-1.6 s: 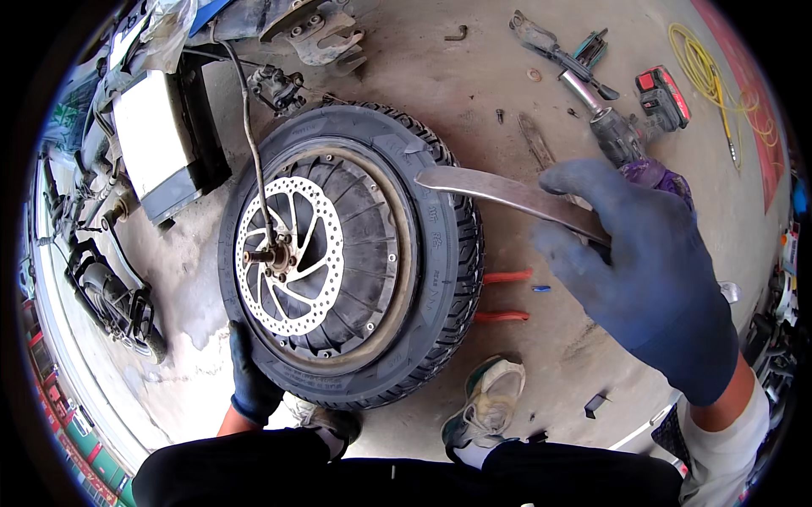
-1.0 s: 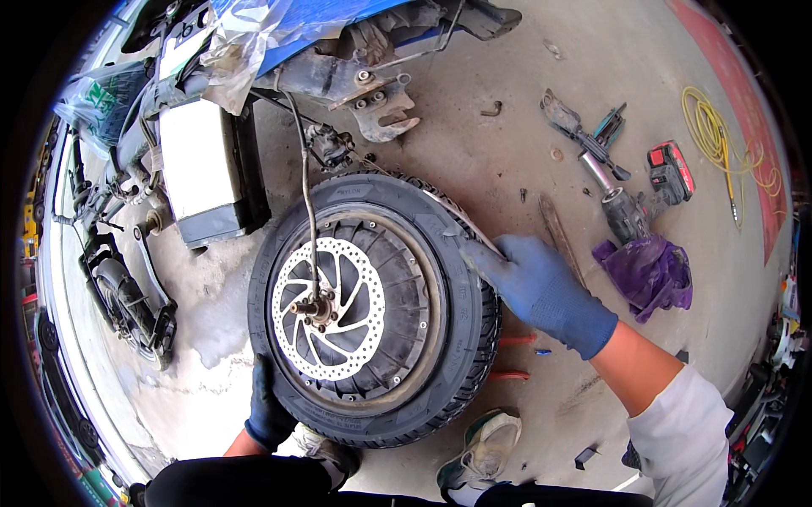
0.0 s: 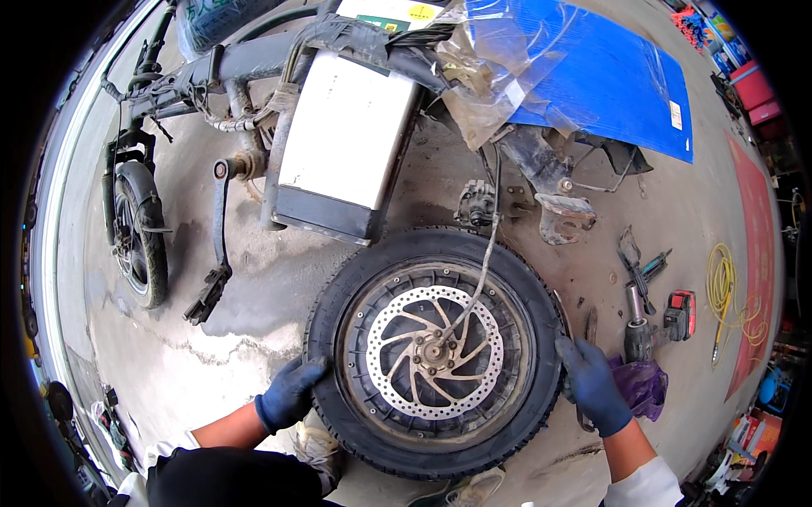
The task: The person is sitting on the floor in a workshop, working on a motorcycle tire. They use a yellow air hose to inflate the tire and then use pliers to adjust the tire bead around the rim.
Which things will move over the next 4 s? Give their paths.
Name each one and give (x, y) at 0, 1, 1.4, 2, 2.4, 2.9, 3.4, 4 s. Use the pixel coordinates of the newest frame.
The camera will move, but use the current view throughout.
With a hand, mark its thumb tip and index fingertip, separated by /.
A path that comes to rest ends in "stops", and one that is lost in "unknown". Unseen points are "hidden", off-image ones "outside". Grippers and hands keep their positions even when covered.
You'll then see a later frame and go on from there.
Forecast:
hub motor wheel with black tire: (434, 352) (451, 349) (452, 361) (483, 359) stops
steel tire lever with shiny tip: (565, 323) (584, 371) (569, 413) (576, 385) (570, 394) stops
yellow air hose with inflator nozzle: (724, 304) (724, 304) (724, 304) (724, 304) (724, 304) (724, 304) (719, 301) (697, 314)
left hand: (320, 360)/(338, 355) (327, 325)/(349, 321) (321, 395)/(330, 390) (280, 316)/(289, 315) (287, 318)/(306, 312) (274, 287)/(288, 297) (135, 359)/(139, 368) (206, 406)/(182, 398)
right hand: (563, 343)/(557, 359) (572, 374)/(571, 372) (575, 378)/(568, 373) (551, 394)/(555, 393) (620, 369)/(626, 368) (692, 416)/(692, 420) (694, 352)/(707, 350) (690, 362)/(696, 357)

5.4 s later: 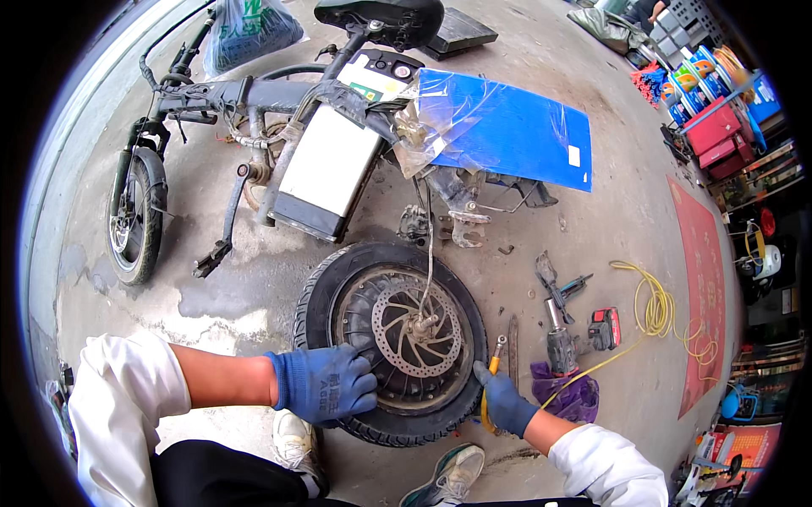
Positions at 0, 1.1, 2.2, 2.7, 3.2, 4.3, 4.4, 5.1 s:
hub motor wheel with black tire: (393, 342) (437, 305) (486, 311) (502, 273) (485, 304) (468, 295) (468, 294) (460, 292)
yellow air hose with inflator nozzle: (571, 380) (609, 376) (563, 379) (562, 381) (556, 368) (544, 366) (544, 366) (529, 365)
left hand: (349, 413)/(360, 393) (441, 279)/(422, 239) (529, 303)/(490, 303) (540, 292)/(482, 256) (524, 283)/(481, 254) (489, 265)/(467, 242) (493, 264)/(470, 243) (480, 260)/(460, 239)
right hand: (482, 359)/(476, 375) (485, 438)/(482, 423) (421, 390)/(438, 366) (418, 381)/(434, 365) (421, 379)/(421, 361) (411, 367)/(414, 349) (410, 367)/(414, 348) (385, 353)/(388, 345)

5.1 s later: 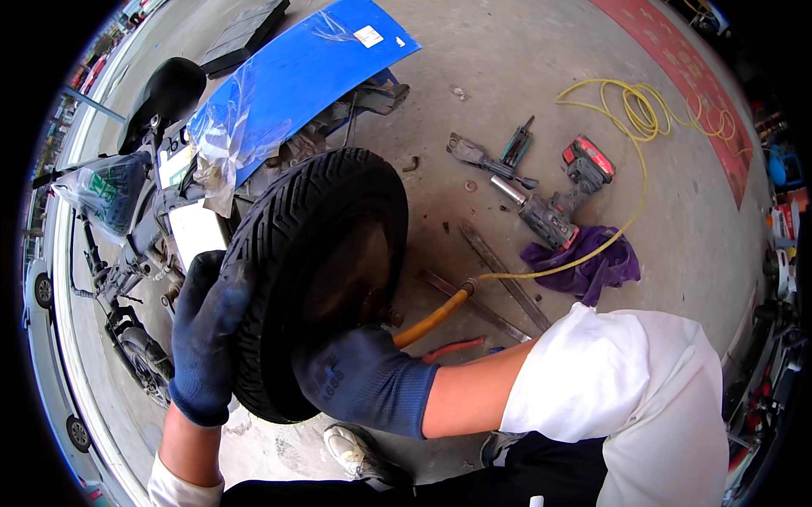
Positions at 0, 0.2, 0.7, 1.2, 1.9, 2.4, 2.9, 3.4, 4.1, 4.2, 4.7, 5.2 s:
hub motor wheel with black tire: (320, 276) (319, 277) (313, 278) (317, 280) (314, 280) (297, 282) (292, 282) (288, 282) (286, 283) (288, 284) (292, 279) (294, 278)
yellow air hose with inflator nozzle: (495, 276) (493, 277) (488, 277) (491, 279) (489, 278) (460, 272) (445, 282) (437, 285) (435, 285) (437, 285) (444, 281) (445, 279)
left hand: (238, 277)/(245, 255) (235, 275)/(243, 254) (231, 277)/(240, 257) (230, 281)/(238, 259) (226, 290)/(236, 270) (181, 303)/(205, 290) (161, 302)/(183, 285) (156, 303)/(182, 284) (151, 305)/(178, 284) (150, 305)/(179, 283) (166, 300)/(195, 285) (171, 298)/(199, 283)
right hand: (319, 362)/(320, 353) (317, 369)/(317, 357) (307, 377)/(302, 369) (311, 376)/(312, 368) (304, 376)/(305, 369) (274, 386)/(270, 378) (256, 381)/(253, 368) (254, 387)/(247, 372) (257, 387)/(244, 372) (257, 385)/(252, 370) (265, 377)/(260, 368) (265, 373)/(264, 366)

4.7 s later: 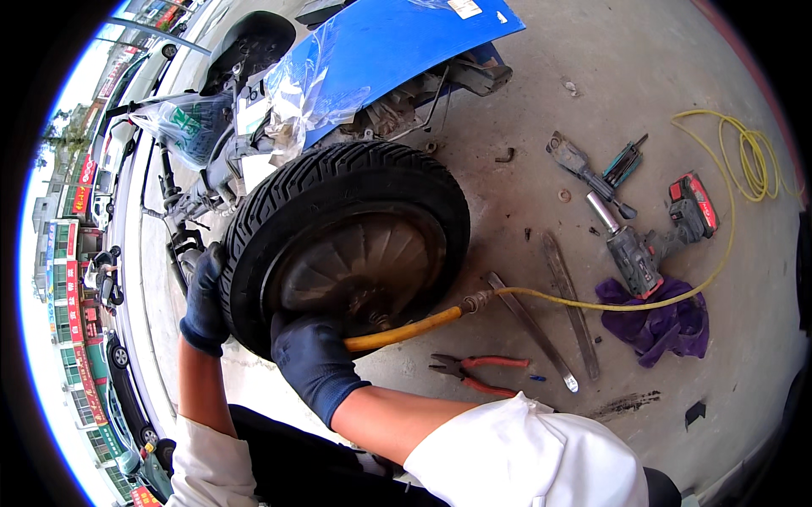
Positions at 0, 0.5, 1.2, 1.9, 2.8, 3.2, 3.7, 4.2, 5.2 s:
right hand: (298, 333)/(295, 324) (299, 331)/(300, 324) (298, 333)/(301, 328) (299, 333)/(299, 322) (289, 340)/(280, 325) (294, 339)/(283, 324) (295, 338)/(284, 321) (300, 333)/(301, 323) (317, 339)/(317, 334)

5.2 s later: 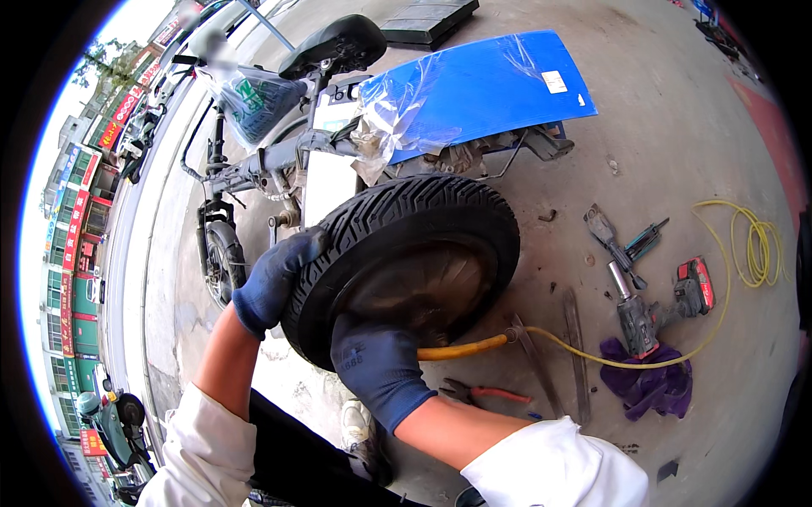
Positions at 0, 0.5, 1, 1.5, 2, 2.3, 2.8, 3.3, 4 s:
left hand: (314, 237)/(335, 235) (337, 246)/(354, 247) (331, 234)/(352, 231) (325, 237)/(344, 235) (327, 240)/(344, 237) (334, 243)/(351, 241) (343, 244)/(359, 250) (341, 239)/(358, 250) (338, 237)/(352, 250)
right hand: (354, 340)/(356, 336) (373, 343)/(377, 340) (359, 341)/(364, 334) (361, 338)/(363, 334) (362, 340)/(364, 335) (366, 340)/(369, 338) stops

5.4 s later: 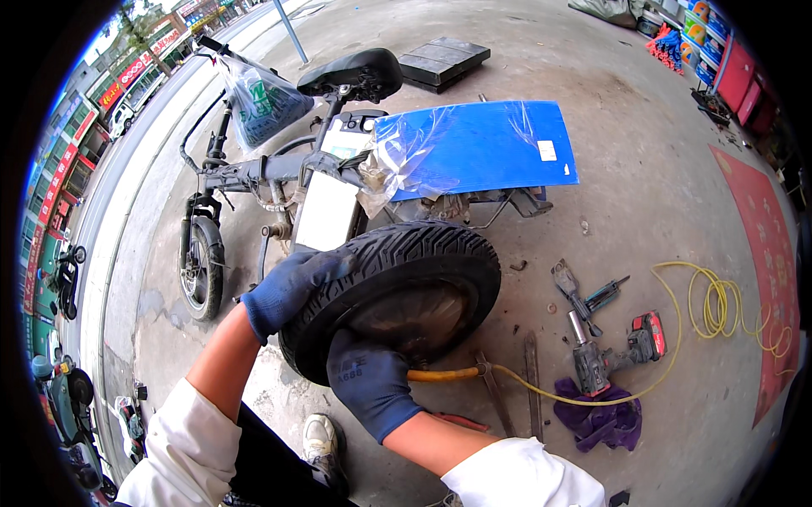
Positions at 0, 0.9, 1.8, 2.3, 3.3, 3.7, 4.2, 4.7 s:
left hand: (336, 263)/(343, 266) (338, 263)/(345, 268) (338, 260)/(343, 266) (339, 259)/(347, 264) (335, 249)/(348, 256) (328, 248)/(341, 251) (330, 249)/(340, 248) (334, 247)/(346, 250)
right hand: (346, 353)/(352, 354) (346, 352)/(351, 353) (342, 352)/(348, 351) (345, 351)/(348, 354) (342, 350)/(346, 348) stops

